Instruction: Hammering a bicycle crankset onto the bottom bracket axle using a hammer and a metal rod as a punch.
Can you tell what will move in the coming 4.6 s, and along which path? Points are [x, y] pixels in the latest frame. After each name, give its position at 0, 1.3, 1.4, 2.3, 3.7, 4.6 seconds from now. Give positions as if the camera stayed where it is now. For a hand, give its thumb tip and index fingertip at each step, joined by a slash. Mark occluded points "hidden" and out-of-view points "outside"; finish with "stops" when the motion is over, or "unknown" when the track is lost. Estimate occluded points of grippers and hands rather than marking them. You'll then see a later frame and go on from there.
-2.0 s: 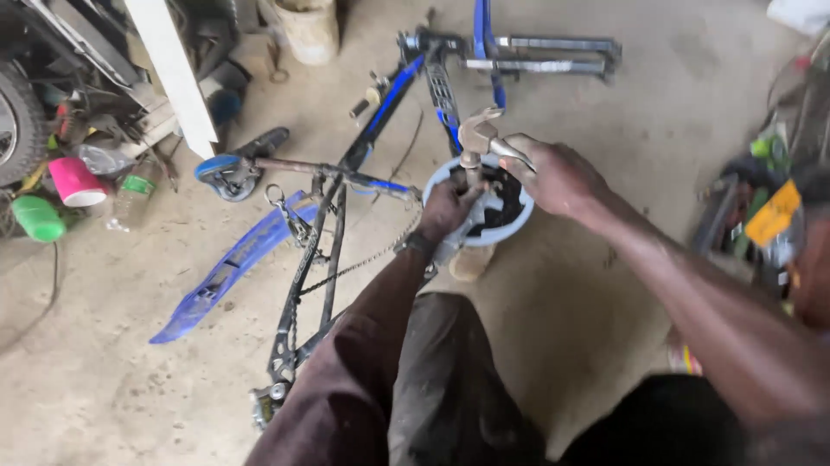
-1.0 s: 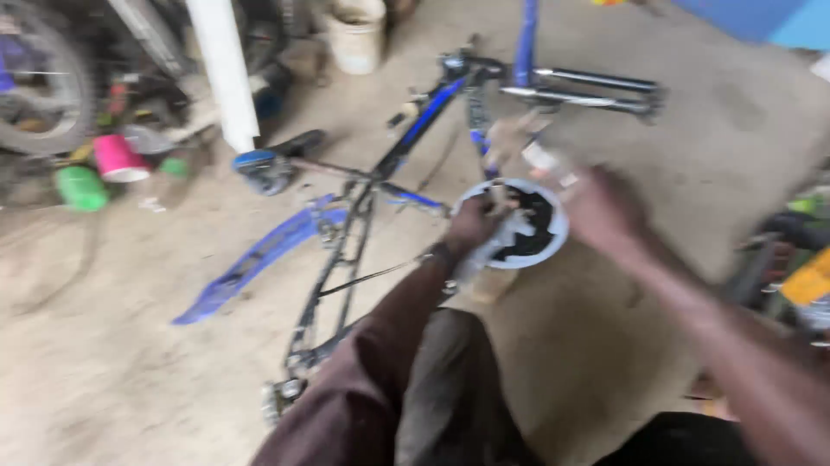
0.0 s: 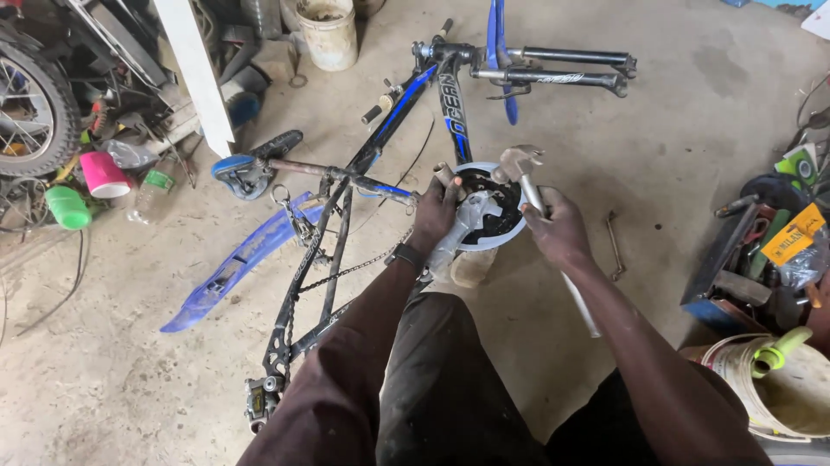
claw hammer with metal handle: [533, 198] [490, 178] [488, 181] [489, 186] [503, 168] [495, 145]
hollow metal rod punch: [447, 179] [449, 186] [448, 187] [454, 179] [471, 179] [471, 176]
crankset with grey chain guard: [482, 207] [479, 195] [479, 197] [481, 195] [489, 183] [489, 183]
left hand: [458, 174]/[452, 184] [466, 202]/[454, 194] [466, 202]/[453, 192] [475, 171]/[467, 183] [492, 191]/[474, 182] [491, 187]/[472, 187]
right hand: [527, 202]/[531, 194] [487, 195]/[492, 182] [490, 195]/[492, 180] [484, 201]/[490, 184] [493, 180]/[505, 167] [506, 155]/[497, 144]

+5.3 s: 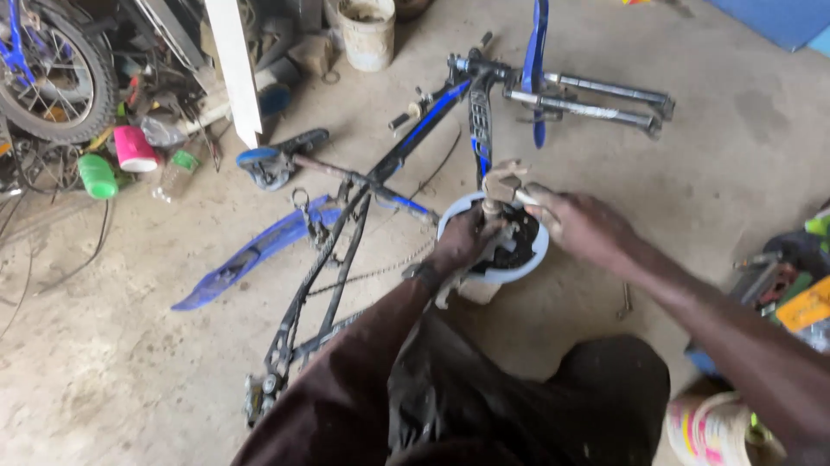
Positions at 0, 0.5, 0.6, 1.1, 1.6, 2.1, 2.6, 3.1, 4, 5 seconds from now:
claw hammer with metal handle: [525, 195] [518, 195] [521, 190] [521, 188] [539, 167] [556, 145] [546, 185] [545, 198] [544, 208] [514, 222]
hollow metal rod punch: [490, 215] [479, 209] [490, 223] [497, 224] [500, 216] [497, 214] [471, 217] [467, 245] [465, 222] [463, 251]
crankset with grey chain guard: [498, 238] [498, 238] [498, 238] [498, 238] [498, 238] [498, 238] [498, 238] [500, 238] [502, 238] [488, 216]
left hand: [498, 222]/[494, 210] [501, 228]/[487, 225] [504, 227]/[486, 223] [506, 227]/[491, 226] [507, 221]/[491, 222] [509, 221]/[495, 220] [494, 221]/[483, 214] [485, 253]/[475, 247] [479, 232]/[470, 220] [473, 252]/[478, 242]
right hand: [537, 199]/[521, 192] [513, 220]/[515, 198] [514, 198]/[518, 179] [502, 189]/[514, 179] [521, 185]/[527, 169] [548, 170]/[550, 166] [548, 195]/[543, 178] [549, 205]/[545, 192] [544, 218]/[543, 203] [508, 235]/[516, 237]

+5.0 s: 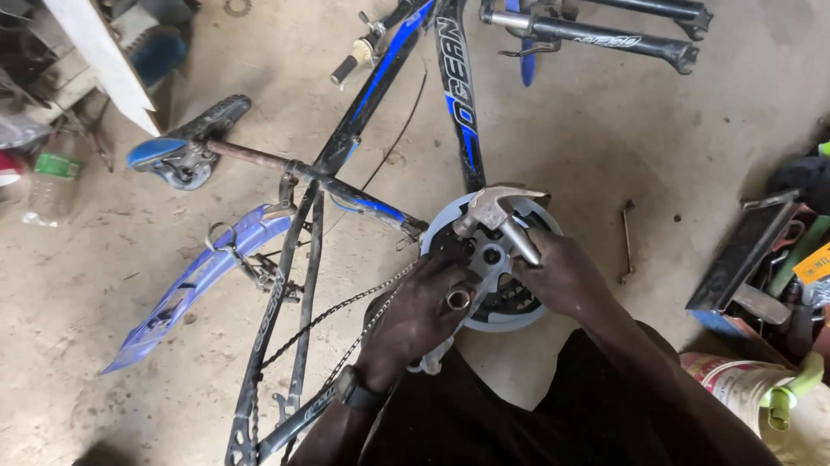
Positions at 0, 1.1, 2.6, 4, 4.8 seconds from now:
claw hammer with metal handle: [520, 241] [518, 241] [587, 306] [556, 281] [557, 255]
hollow metal rod punch: [458, 300] [468, 230] [496, 248] [492, 244] [492, 215]
crankset with grey chain guard: [490, 259] [505, 279] [505, 324] stops
left hand: [472, 299]/[478, 287] [499, 234]/[476, 219] [519, 266]/[499, 243] [512, 263]/[494, 241] [497, 248]/[493, 222]
right hand: [514, 263]/[523, 259] [508, 262]/[521, 263] [591, 330]/[583, 282] [567, 315]/[559, 265] [570, 293]/[556, 258]

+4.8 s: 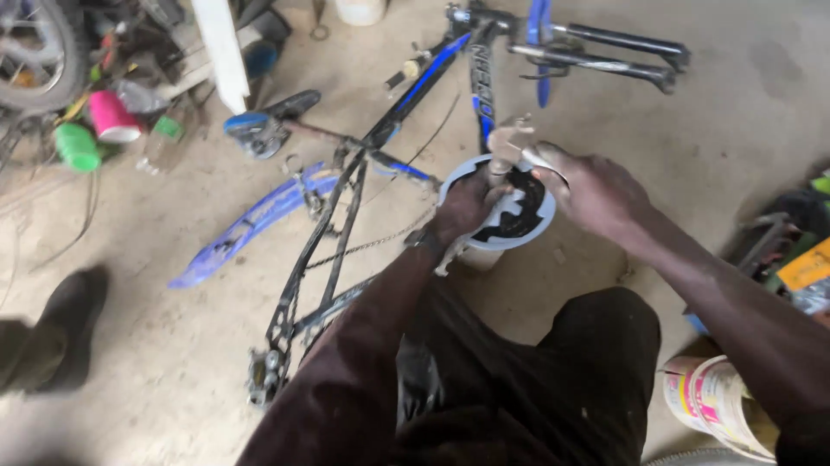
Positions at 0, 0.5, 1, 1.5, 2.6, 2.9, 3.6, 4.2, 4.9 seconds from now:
claw hammer with metal handle: [533, 159] [533, 167] [527, 154] [513, 156] [566, 73] [519, 166] [542, 153] [607, 65] [518, 164]
hollow metal rod punch: [497, 176] [489, 180] [490, 173] [479, 189] [487, 173] [494, 186] [488, 187] [487, 184] [487, 180]
right hand: [541, 185]/[533, 166] [532, 188]/[536, 177] [628, 134]/[641, 135] [542, 181]/[530, 143] [587, 120]/[575, 77] [522, 177]/[535, 180] [546, 168]/[543, 147] [580, 132]/[581, 93] [524, 191]/[518, 156]

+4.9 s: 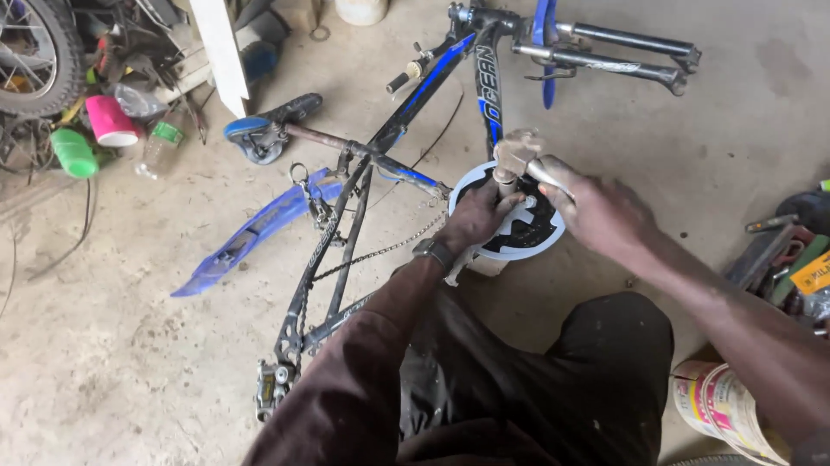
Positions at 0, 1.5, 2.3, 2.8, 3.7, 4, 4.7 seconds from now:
claw hammer with metal handle: [541, 172] [610, 90] [534, 152] [551, 196] [577, 230] [581, 231] [569, 226]
hollow metal rod punch: [504, 185] [514, 188] [496, 174] [507, 208] [504, 201] [466, 166] [468, 230]
left hand: [520, 206]/[513, 194] [520, 207]/[514, 194] [522, 207]/[510, 199] [521, 208]/[509, 189] [532, 202]/[508, 192] [477, 157]/[472, 157] [486, 234]/[482, 230]
right hand: [548, 200]/[540, 164] [611, 130]/[607, 100] [549, 181]/[564, 194] [556, 199]/[555, 178] [581, 229]/[570, 209] [581, 230]/[571, 219] [547, 223]/[545, 213]

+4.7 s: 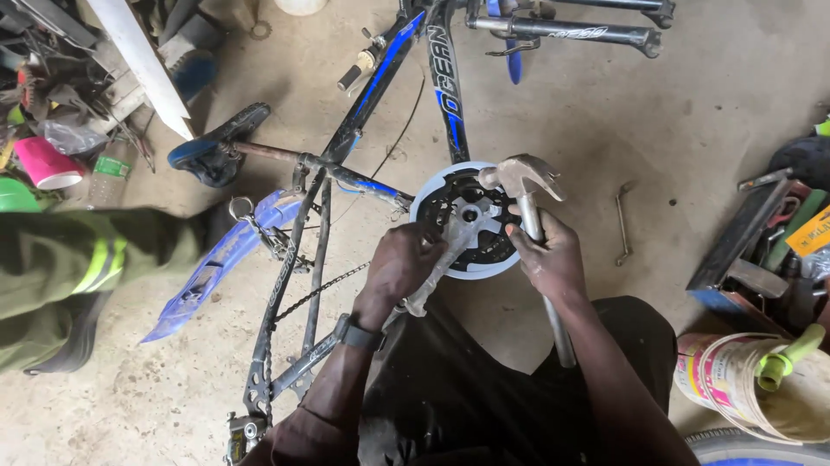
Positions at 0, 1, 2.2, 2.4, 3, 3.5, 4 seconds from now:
claw hammer with metal handle: [534, 229] [542, 235] [548, 204] [557, 207] [557, 216] [541, 287] [530, 278]
hollow metal rod punch: [427, 245] [420, 251] [396, 271] [397, 274] [401, 266] [526, 306] hidden
left hand: [446, 248]/[441, 242] [442, 250]/[430, 243] [416, 257]/[413, 272] [415, 263]/[407, 273] [414, 255]/[413, 246] [536, 309]/[536, 304] [486, 263]/[499, 270]
right hand: [510, 229]/[508, 217] [523, 232]/[524, 223] [522, 204]/[534, 216] [524, 205]/[535, 213] [531, 207]/[537, 216] [536, 276]/[539, 278] [504, 255]/[495, 264]

